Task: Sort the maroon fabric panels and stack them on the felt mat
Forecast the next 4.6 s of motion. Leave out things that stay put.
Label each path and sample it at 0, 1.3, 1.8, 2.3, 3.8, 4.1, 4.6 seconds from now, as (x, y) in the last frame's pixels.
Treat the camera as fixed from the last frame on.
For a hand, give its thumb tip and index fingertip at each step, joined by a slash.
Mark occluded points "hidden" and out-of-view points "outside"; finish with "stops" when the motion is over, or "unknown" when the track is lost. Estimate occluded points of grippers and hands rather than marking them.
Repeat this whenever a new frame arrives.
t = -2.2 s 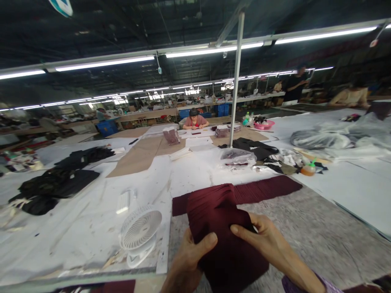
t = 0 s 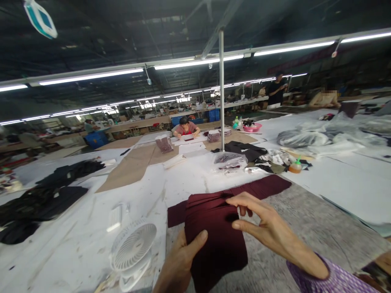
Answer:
fanned stack of maroon fabric panels: (215, 237) (206, 227) (203, 228) (195, 226) (186, 224) (192, 224) (197, 227)
left hand: (205, 229)/(207, 223) (197, 219)/(197, 204) (193, 221)/(193, 205) (191, 218)/(196, 211) (179, 216)/(182, 207) (184, 215)/(187, 205) (187, 218)/(187, 205)
right hand: (233, 223)/(227, 207) (220, 219)/(225, 229) (213, 222)/(215, 232) (215, 217)/(211, 207) (210, 231)/(216, 239) (208, 220)/(215, 229) (209, 220)/(214, 231)

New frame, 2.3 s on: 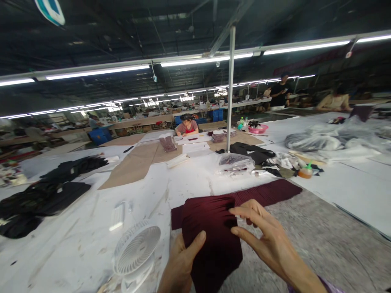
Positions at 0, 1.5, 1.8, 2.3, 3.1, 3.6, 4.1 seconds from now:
fanned stack of maroon fabric panels: (211, 238) (199, 235) (207, 234) (212, 239) (216, 248) (219, 240) (242, 239)
left hand: (207, 229)/(210, 219) (193, 225)/(194, 214) (199, 225)/(200, 212) (203, 229)/(199, 212) (210, 238)/(209, 222) (211, 228)/(212, 218) (209, 209)/(205, 210)
right hand: (233, 229)/(228, 216) (227, 243)/(233, 252) (225, 231)/(232, 241) (226, 230)/(230, 243) (231, 228)/(230, 209) (228, 233)/(224, 232) (248, 223)/(243, 223)

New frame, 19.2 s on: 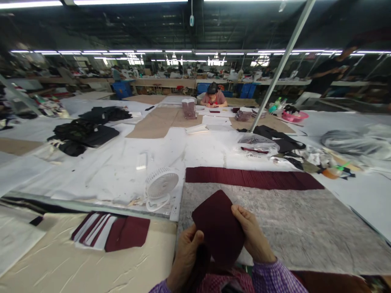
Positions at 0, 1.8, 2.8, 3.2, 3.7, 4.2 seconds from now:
small bunch of maroon fabric panels: (217, 230) (211, 228) (212, 222) (213, 226) (224, 230) (225, 223)
left hand: (204, 229)/(212, 219) (211, 231)/(210, 226) (206, 226)/(210, 235) (205, 220)/(208, 234) unknown
right hand: (231, 207)/(230, 216) (213, 224)/(210, 224) (210, 233)/(209, 238) (219, 223)/(218, 222) (221, 228)/(222, 218) (249, 210)/(245, 223)

